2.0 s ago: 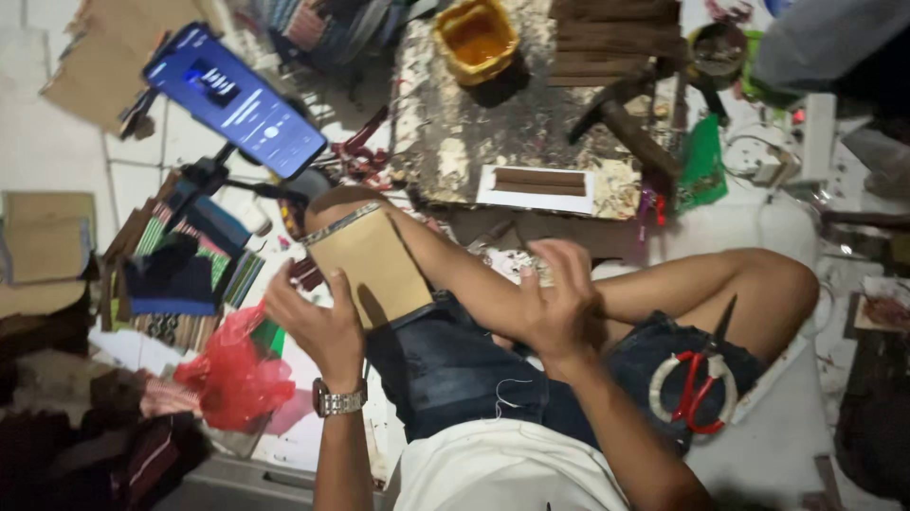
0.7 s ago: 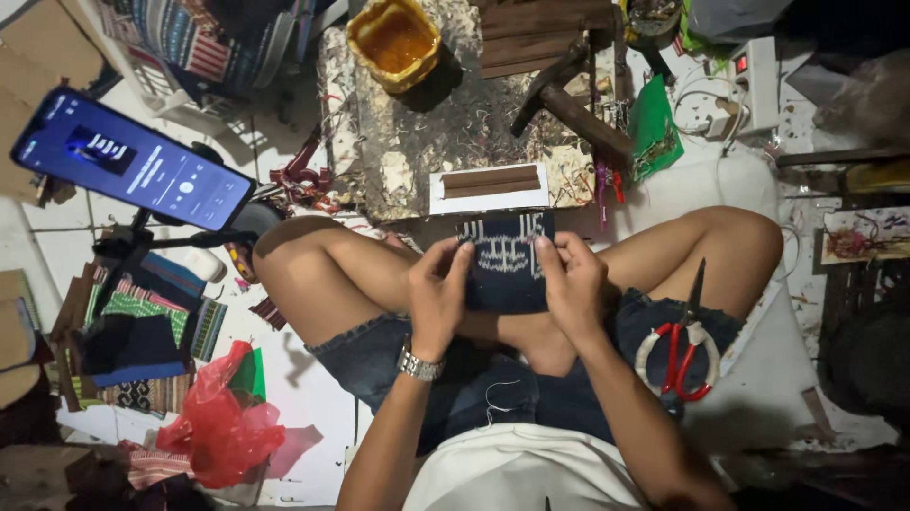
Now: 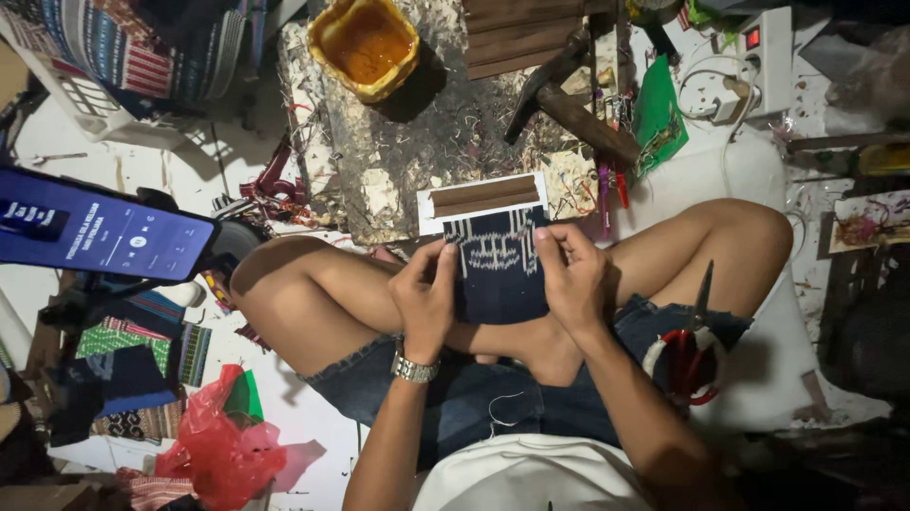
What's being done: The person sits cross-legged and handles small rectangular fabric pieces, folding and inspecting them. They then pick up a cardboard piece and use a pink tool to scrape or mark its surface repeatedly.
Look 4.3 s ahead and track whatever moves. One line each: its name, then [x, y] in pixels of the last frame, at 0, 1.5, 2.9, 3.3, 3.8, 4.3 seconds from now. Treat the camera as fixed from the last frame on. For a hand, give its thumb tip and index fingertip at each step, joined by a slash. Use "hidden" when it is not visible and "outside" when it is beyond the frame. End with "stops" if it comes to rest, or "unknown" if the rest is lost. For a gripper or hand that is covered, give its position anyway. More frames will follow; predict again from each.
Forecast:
navy fabric piece with white pattern and cardboard backing: [498, 265] [494, 250] [493, 247] [490, 246] [483, 246] [479, 245]
right hand: [543, 233]/[538, 243] [539, 219]/[537, 234] [534, 212]/[548, 214] [533, 205]/[527, 197] [512, 226]/[498, 209] [494, 229]/[488, 206]

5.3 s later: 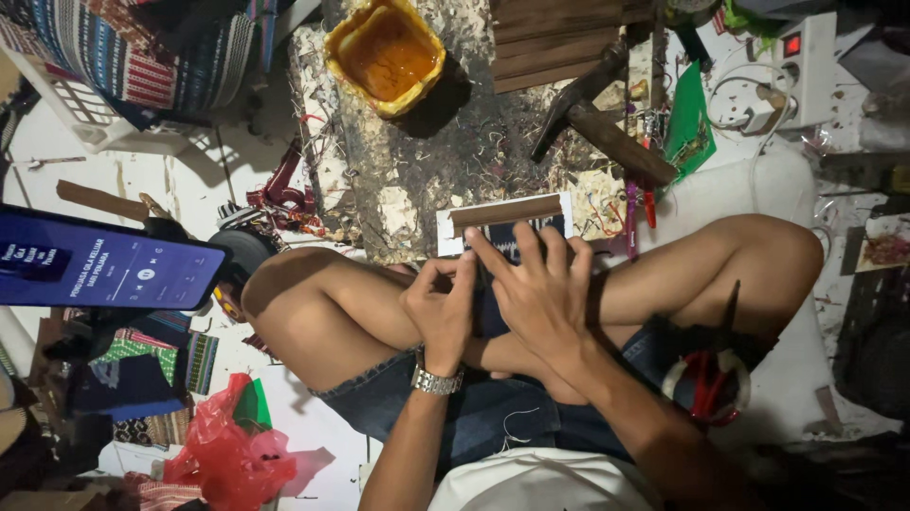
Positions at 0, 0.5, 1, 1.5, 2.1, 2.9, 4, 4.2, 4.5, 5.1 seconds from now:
navy fabric piece with white pattern and cardboard backing: [505, 270] [509, 275] [512, 283] [510, 282] [511, 279] [510, 279] [494, 287] [510, 278] [503, 289] [508, 281]
hammer with wooden handle: [603, 132] [603, 132] [588, 129] [644, 208] [575, 248] [570, 253] [507, 245] [572, 274] [550, 237] [597, 233]
left hand: [467, 252]/[466, 259] [483, 271]/[476, 293] [502, 278]/[492, 296] [492, 277]/[486, 295] [493, 274]/[486, 295] [488, 274]/[481, 298] [486, 271]/[485, 291] [488, 273]/[487, 292] [495, 282]/[489, 294] [494, 277]/[488, 285]
right hand: [504, 262]/[471, 234] [559, 268]/[549, 222] [579, 161]/[604, 119] [621, 232]/[635, 219] [559, 259]/[582, 241] [551, 261]/[574, 235] [494, 271]/[507, 258] [546, 288]/[558, 265] [536, 261]/[555, 249] [582, 254]/[601, 236]

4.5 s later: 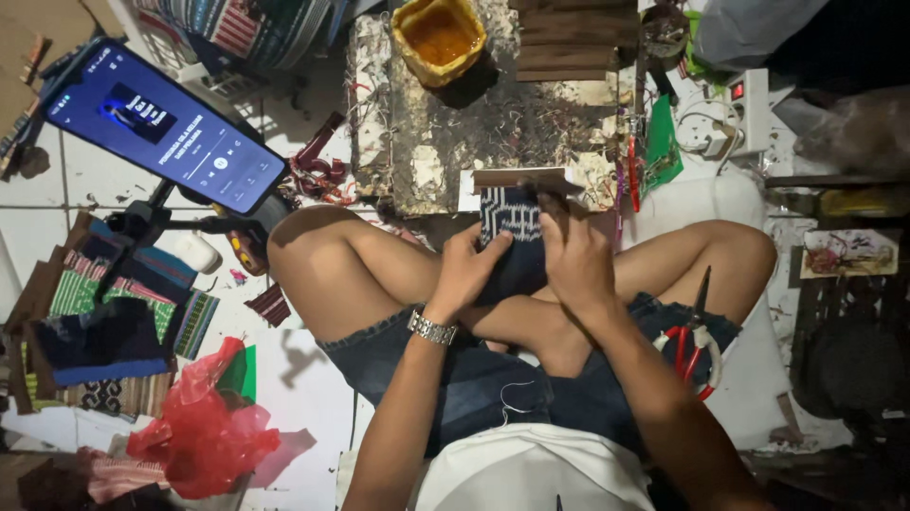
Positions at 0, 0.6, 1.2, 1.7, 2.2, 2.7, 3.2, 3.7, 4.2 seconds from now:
navy fabric piece with white pattern and cardboard backing: [515, 241] [518, 239] [523, 238] [520, 239] [513, 237] [517, 246] [579, 278] [598, 337] [586, 323]
brown strip: [518, 177] [518, 177] [518, 177] [518, 177] [502, 181] [522, 200] [620, 274] [593, 281] [571, 280]
hammer with wooden handle: [555, 207] [594, 210] [633, 178] stops
left hand: [509, 234]/[502, 248] [507, 233]/[499, 245] [512, 235]/[505, 247] [506, 234]/[501, 253] [500, 233]/[503, 244] [504, 234]/[507, 233] [566, 307]/[573, 277] [551, 306]/[550, 302] [570, 297]/[563, 319]
right hand: [545, 219]/[560, 213] [582, 220]/[598, 207] [619, 189]/[641, 170] [553, 187]/[549, 178] [512, 188]/[517, 177] [519, 205]/[522, 197] [633, 275]/[608, 286] [622, 308]/[636, 254] [613, 304]/[630, 262]

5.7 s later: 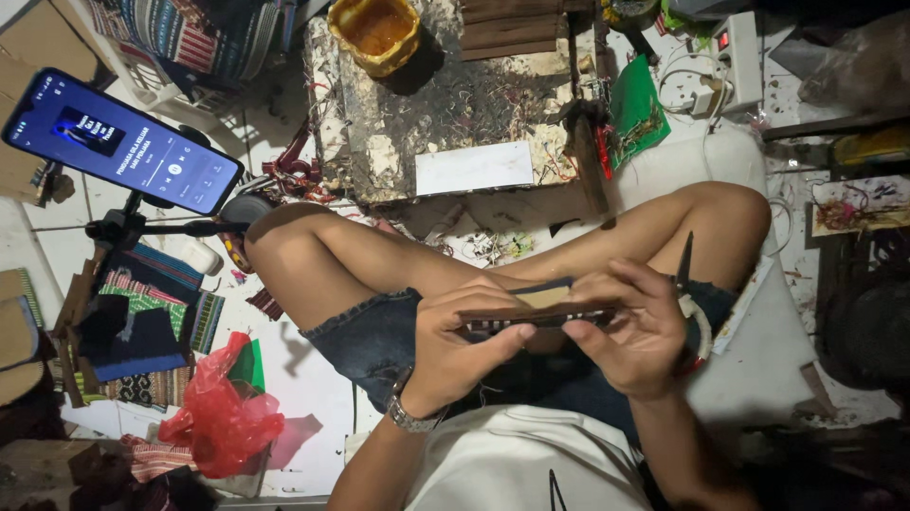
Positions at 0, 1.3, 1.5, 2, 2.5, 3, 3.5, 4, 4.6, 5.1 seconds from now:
navy fabric piece with white pattern and cardboard backing: [537, 302] [533, 316] [534, 316] [523, 309] [523, 311] [515, 297] [513, 327] [491, 317] [346, 355] [81, 390]
brown strip: [537, 311] [532, 292] [532, 293] [523, 301] [509, 357] [515, 251] [521, 271] [494, 258] [294, 307] [6, 408]
left hand: [537, 323]/[527, 316] [536, 305]/[515, 320] [540, 304]/[519, 317] [524, 304]/[519, 296] [447, 361]/[482, 329] [507, 293]/[498, 311] [505, 310]/[486, 336] [483, 306]/[460, 334] [349, 395]/[329, 378] [83, 417]/[75, 437]
right hand: [566, 327]/[619, 261] [550, 313]/[588, 244] [550, 308]/[589, 237] [550, 308]/[592, 244] [579, 379]/[569, 368] [558, 262]/[563, 229] [539, 283]/[541, 246] [531, 292]/[529, 247] [439, 323]/[432, 287] [388, 346]/[374, 322]

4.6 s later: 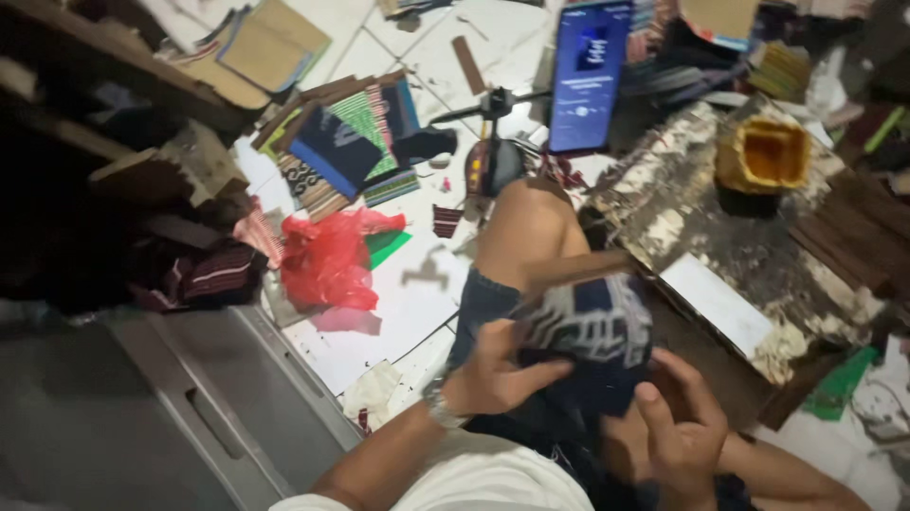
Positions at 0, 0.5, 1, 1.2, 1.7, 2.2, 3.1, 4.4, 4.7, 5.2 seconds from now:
navy fabric piece with white pattern and cardboard backing: [586, 338] [300, 143] [327, 150] [335, 150] [321, 158] stops
brown strip: [576, 268] [259, 104] [283, 121] stops
light blue fabric piece with cardboard backing: [264, 55] [264, 55] [264, 55] [264, 55] [268, 53] [231, 36] [546, 292] [678, 389] [621, 407] [587, 389]
left hand: [566, 366]/[559, 339] [285, 160]/[257, 163] [343, 154]/[309, 137] [346, 151]/[314, 135] [294, 91]/[287, 69] [222, 49]/[225, 36] [583, 243]/[587, 241] [737, 451]/[764, 452] [598, 319]/[613, 319] [392, 104]/[391, 91]
right hand: [646, 384]/[657, 354] [571, 353]/[572, 326] [553, 317]/[552, 302] [530, 307]/[524, 300] [526, 292]/[521, 292] [530, 292]/[525, 292] [703, 386]/[699, 320] [704, 428]/[699, 407] [666, 401]/[667, 375] [587, 364]/[581, 353]

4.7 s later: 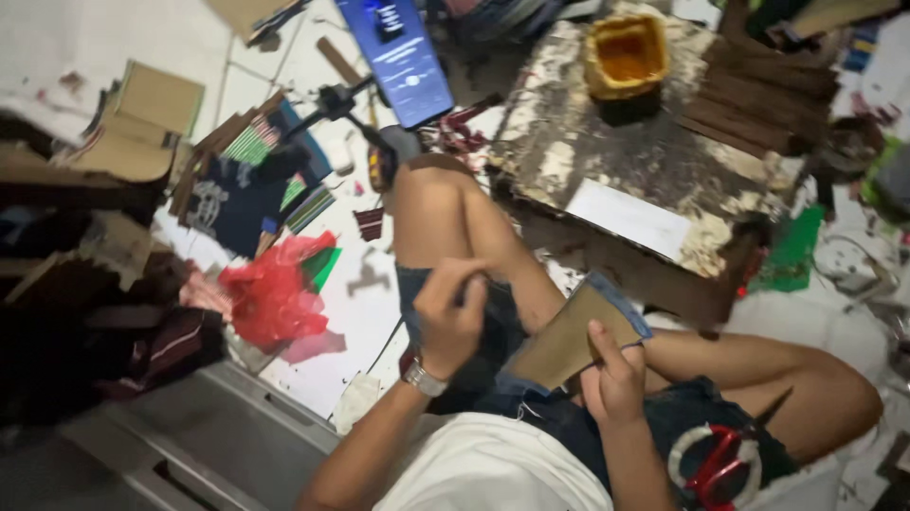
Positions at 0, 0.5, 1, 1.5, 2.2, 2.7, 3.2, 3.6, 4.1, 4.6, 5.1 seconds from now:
light blue fabric piece with cardboard backing: [573, 341] [519, 326] [515, 308] [517, 312] [511, 328] [610, 378] [624, 370] [629, 360] [642, 353] [664, 303] [639, 301]
brown strip: [338, 61] [338, 61] [350, 74] [338, 81] [185, 65] [568, 239] [668, 212] [672, 210] [660, 207] stops
left hand: [475, 273]/[490, 268] [260, 130]/[253, 119] [341, 66]/[343, 60] [319, 62]/[322, 70] [192, 51]/[168, 42] [535, 239]/[561, 221] [657, 215]/[677, 203] [661, 210]/[673, 210] [618, 176]/[632, 170] [631, 331]/[635, 311] [608, 270]/[613, 263]
right hand: [596, 324]/[596, 297] [522, 313]/[518, 303] [527, 308]/[520, 317] [529, 312]/[530, 307] [522, 303]/[511, 294] [606, 346]/[600, 336] [621, 341]/[617, 326] [623, 336]/[619, 325] [643, 335]/[637, 331] [654, 371]/[642, 320] [659, 303]/[659, 300]

